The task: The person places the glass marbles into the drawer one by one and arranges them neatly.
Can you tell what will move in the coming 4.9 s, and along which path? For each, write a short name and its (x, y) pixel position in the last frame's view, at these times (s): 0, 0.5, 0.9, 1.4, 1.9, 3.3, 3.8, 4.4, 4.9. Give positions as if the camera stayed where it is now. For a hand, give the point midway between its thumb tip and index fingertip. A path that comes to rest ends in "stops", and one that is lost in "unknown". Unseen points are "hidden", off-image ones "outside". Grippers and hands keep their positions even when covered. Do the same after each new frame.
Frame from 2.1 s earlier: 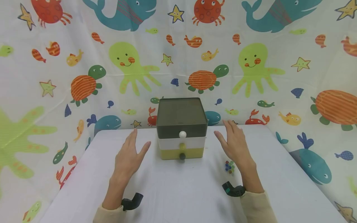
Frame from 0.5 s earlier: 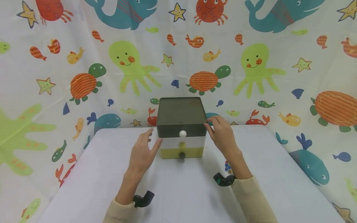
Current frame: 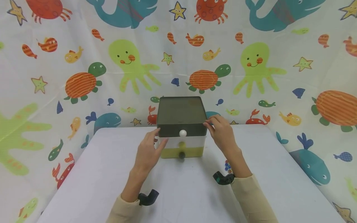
left hand: (160, 135) (163, 135) (169, 135) (174, 136) (180, 137) (182, 135) (182, 136) (183, 138) (183, 140)

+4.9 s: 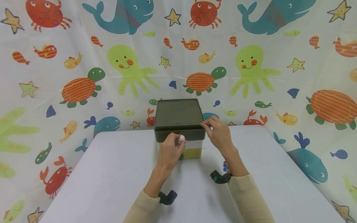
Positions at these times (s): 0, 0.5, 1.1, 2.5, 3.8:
left hand: (180, 141) (180, 143) (180, 146) (181, 149) (153, 136)

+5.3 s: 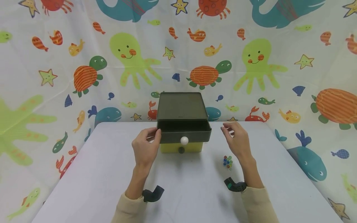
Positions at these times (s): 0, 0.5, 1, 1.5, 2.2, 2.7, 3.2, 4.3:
right hand: (221, 127) (228, 131) (231, 136) (228, 144) (226, 152) (227, 156) (227, 157) (228, 153)

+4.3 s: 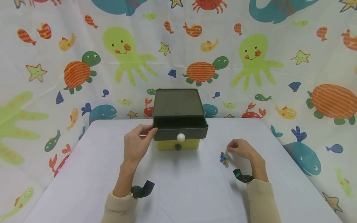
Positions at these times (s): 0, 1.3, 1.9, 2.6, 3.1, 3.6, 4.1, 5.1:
pale green glass marble: (227, 150) (228, 138) (227, 135) (224, 130) (218, 125) (210, 123) (206, 123) hidden
right hand: (225, 150) (226, 138) (226, 135) (222, 130) (216, 126) (208, 125) (203, 125) (203, 125)

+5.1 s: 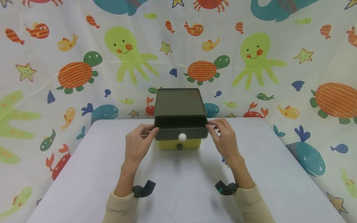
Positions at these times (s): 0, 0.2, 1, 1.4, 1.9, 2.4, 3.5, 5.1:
right hand: (205, 125) (205, 125) (209, 124) (212, 124) (214, 124) (216, 125) (218, 133) (221, 142)

